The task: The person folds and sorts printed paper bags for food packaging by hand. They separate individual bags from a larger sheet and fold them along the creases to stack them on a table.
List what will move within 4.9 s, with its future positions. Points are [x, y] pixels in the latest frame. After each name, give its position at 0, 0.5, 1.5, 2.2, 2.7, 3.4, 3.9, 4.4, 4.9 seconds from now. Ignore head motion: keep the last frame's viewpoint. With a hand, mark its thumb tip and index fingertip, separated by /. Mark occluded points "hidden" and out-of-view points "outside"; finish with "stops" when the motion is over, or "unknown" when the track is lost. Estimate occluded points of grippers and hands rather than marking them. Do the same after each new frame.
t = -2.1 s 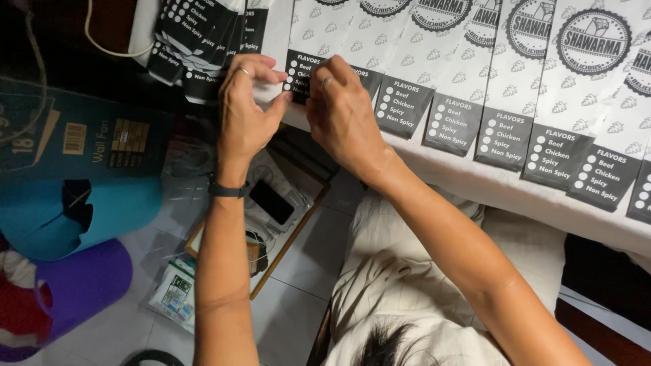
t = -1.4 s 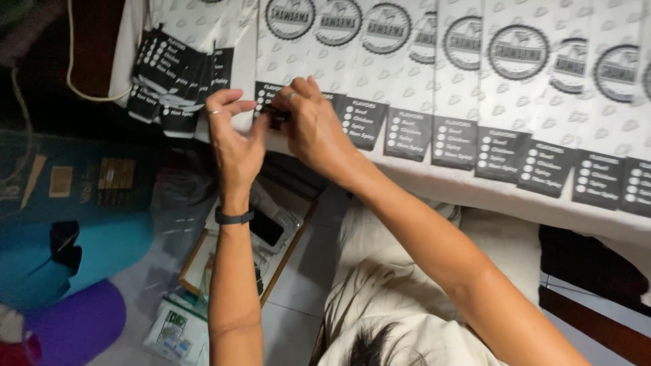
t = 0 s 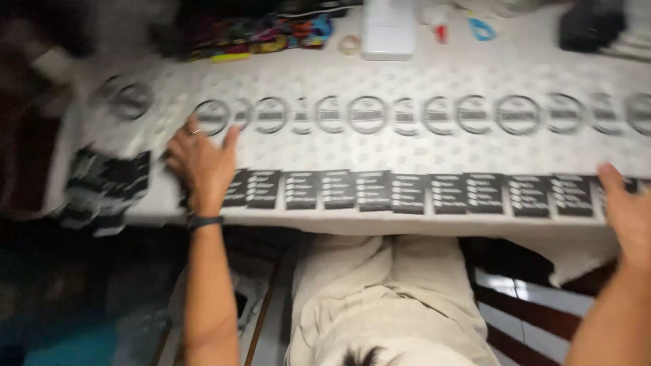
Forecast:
stack of printed shawarma paper bags: [407, 142] [437, 149] [416, 136] [390, 142] [390, 142] [388, 137] [395, 142] [389, 139] [389, 141]
left hand: [235, 129]/[190, 118] [269, 124]/[226, 114] [336, 160]/[276, 119] [303, 141]/[281, 117] [274, 171]/[269, 153] [375, 142]/[338, 131] [323, 174]/[313, 154] [374, 145]/[338, 131] [339, 165]/[328, 141]
right hand: [612, 167]/outside outside [550, 159]/[601, 123] [481, 154]/[512, 113] [553, 192]/[559, 170] [411, 147]/[448, 123] [511, 204]/[516, 181] [416, 160]/[453, 135] [478, 178]/[486, 148]

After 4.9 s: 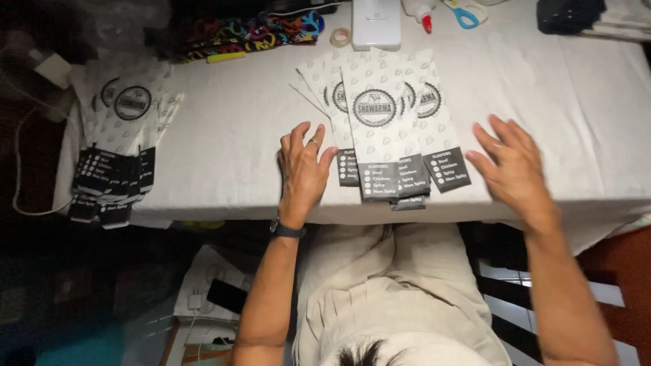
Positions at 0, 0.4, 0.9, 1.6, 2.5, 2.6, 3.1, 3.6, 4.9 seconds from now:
stack of printed shawarma paper bags: [381, 122] [385, 117] [401, 122] [388, 107] [399, 131] [393, 137] [398, 148] [411, 144] [412, 150]
left hand: [334, 147]/[322, 125] [342, 124]/[338, 128] [410, 115]/[388, 114] [371, 112]/[378, 89] [334, 142]/[304, 114] [335, 151]/[301, 118] [359, 160]/[326, 116] [370, 157]/[339, 114] [378, 176]/[341, 113]
right hand: [469, 152]/[475, 124] [459, 136]/[463, 118] [414, 123]/[443, 96] [448, 70]/[450, 85] [449, 148]/[474, 126] [451, 153]/[473, 125] [497, 146]/[511, 109] [520, 128]/[532, 121] [524, 163]/[530, 157]

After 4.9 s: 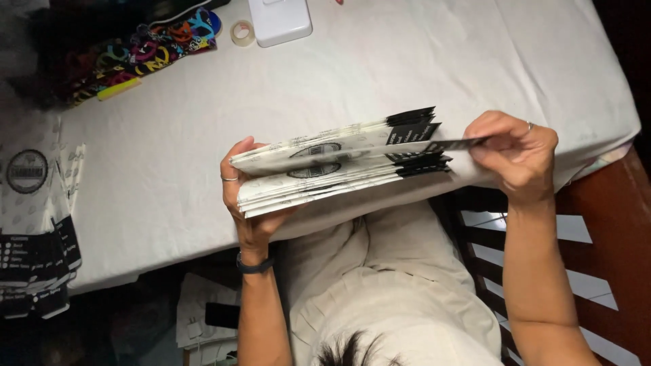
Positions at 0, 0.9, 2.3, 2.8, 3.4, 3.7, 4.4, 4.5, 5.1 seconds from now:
left hand: [305, 206]/[248, 141] [312, 196]/[249, 145] [310, 195]/[250, 145] [302, 193]/[247, 141] [299, 191]/[245, 139] stops
right hand: [467, 144]/[470, 137] [444, 157]/[444, 154] [443, 151]/[445, 155] [452, 146]/[454, 149] [450, 151]/[456, 146] [441, 149]/[448, 147] [461, 152]/[462, 146] [464, 142]/[459, 139] [441, 153]/[444, 149]

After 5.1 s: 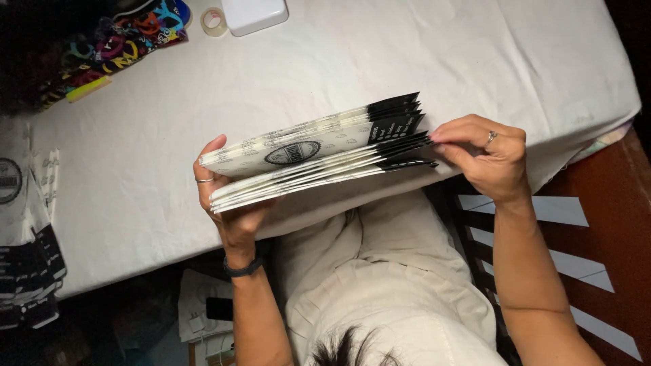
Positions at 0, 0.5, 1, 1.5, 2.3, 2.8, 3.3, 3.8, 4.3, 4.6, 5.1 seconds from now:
stack of printed shawarma paper bags: [315, 156] [315, 156] [318, 165] [323, 169] [327, 170] [327, 184] [405, 303] [366, 359] [359, 323] outside [376, 293]
left hand: [281, 188]/[223, 139] [292, 189]/[227, 143] [277, 178]/[236, 149] [281, 180]/[229, 141] [284, 184]/[245, 158] [284, 194]/[248, 177] outside/[390, 282] [376, 332]/[382, 330] [372, 349]/[372, 345] [375, 354]/[382, 340] [355, 295]/[336, 281]
right hand: [433, 143]/[435, 139] [427, 158]/[430, 157] [405, 155]/[424, 95] [411, 175]/[435, 102] [414, 161]/[414, 140] [426, 173]/[425, 155] [454, 298]/[448, 260] [412, 342]/[393, 322] outside/[394, 353] outside/[391, 354] [426, 275]/[427, 265]

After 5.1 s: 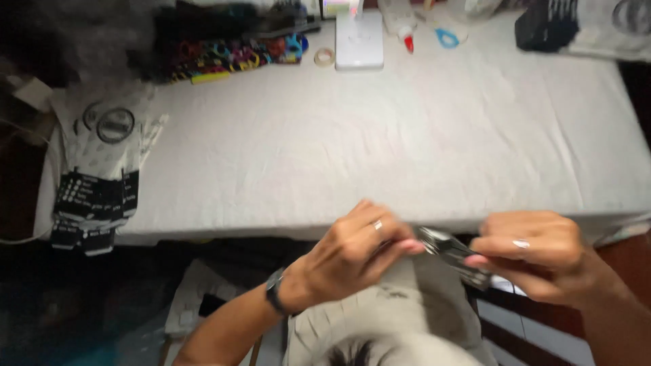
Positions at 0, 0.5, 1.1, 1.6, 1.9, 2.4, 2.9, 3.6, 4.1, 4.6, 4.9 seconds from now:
stack of printed shawarma paper bags: [432, 259] [392, 265] [414, 266] [378, 170] [384, 177] [436, 163] [387, 167] [536, 251] [522, 283] [505, 165] [573, 30]
left hand: [421, 251]/[406, 237] [416, 238]/[404, 238] [422, 257]/[404, 219] [322, 174]/[310, 158] [344, 179]/[324, 153] [367, 168]/[338, 142] [354, 178]/[320, 129] [592, 282]/[561, 195] [513, 264]/[510, 277] [444, 85]/[450, 86] [472, 5]/[474, 6]
right hand: [474, 258]/[476, 250] [476, 252]/[467, 244] [435, 243]/[427, 236] [464, 176]/[468, 163] [452, 180]/[460, 153] [493, 182]/[549, 131] [438, 188]/[466, 145] [545, 259]/[565, 246] [561, 288]/[549, 266] [547, 208]/[543, 197] outside

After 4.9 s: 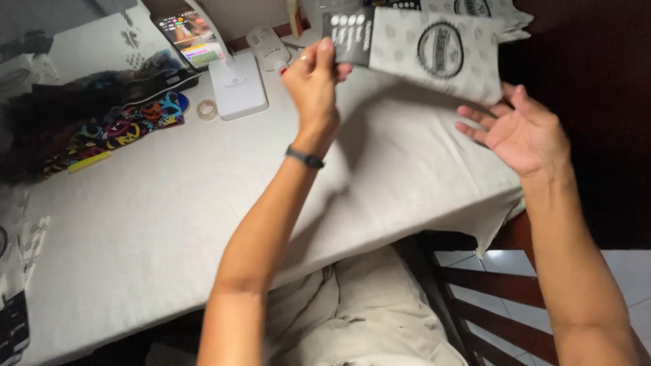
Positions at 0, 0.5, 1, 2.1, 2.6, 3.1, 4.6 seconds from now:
stack of printed shawarma paper bags: [419, 49] outside [473, 2] hidden hidden hidden hidden
loose pile of printed shawarma paper bags: [15, 280] [15, 280] [15, 280] [15, 280] [7, 267] [87, 253] [105, 241]
single printed shawarma paper bag: hidden hidden hidden hidden hidden [162, 211] [285, 174]
left hand: [327, 44]/[333, 42] outside/[398, 23] [397, 15]/[381, 6] [343, 119]/[321, 93] [1, 301]/outside [172, 247]/[135, 235] [327, 246]/[318, 236]
right hand: [519, 90]/[502, 90] [537, 14]/outside [519, 25]/[546, 5] unknown

